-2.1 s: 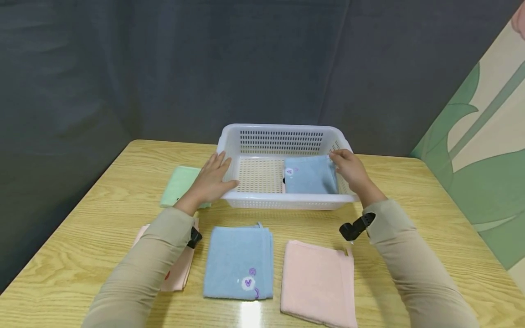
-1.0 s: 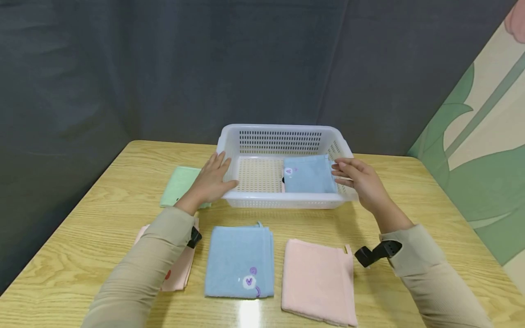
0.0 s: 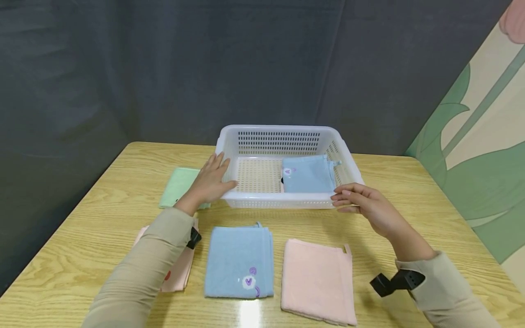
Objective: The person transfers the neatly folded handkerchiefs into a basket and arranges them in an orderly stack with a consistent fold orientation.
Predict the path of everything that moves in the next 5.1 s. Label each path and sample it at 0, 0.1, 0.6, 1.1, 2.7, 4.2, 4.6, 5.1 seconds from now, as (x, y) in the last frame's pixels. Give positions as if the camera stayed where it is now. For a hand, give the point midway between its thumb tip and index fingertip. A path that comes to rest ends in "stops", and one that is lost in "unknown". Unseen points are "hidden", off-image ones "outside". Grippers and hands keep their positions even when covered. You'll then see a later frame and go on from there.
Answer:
right hand: (344, 193) (344, 195) (342, 206) (337, 219) (334, 253) (346, 252) (343, 252) (338, 248)

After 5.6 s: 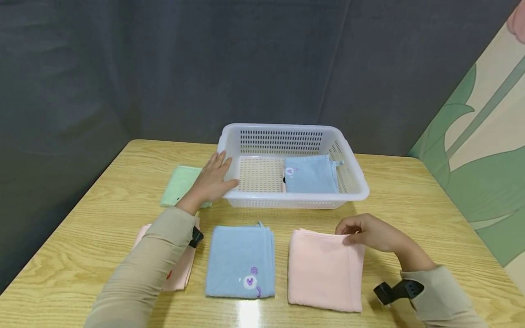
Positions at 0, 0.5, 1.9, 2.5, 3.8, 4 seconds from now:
folded plain pink handkerchief: (326, 271) (325, 260) (316, 232) (318, 218) (323, 198) (325, 194)
right hand: (346, 240) (347, 232) (343, 210) (347, 196) (355, 176) (357, 172)

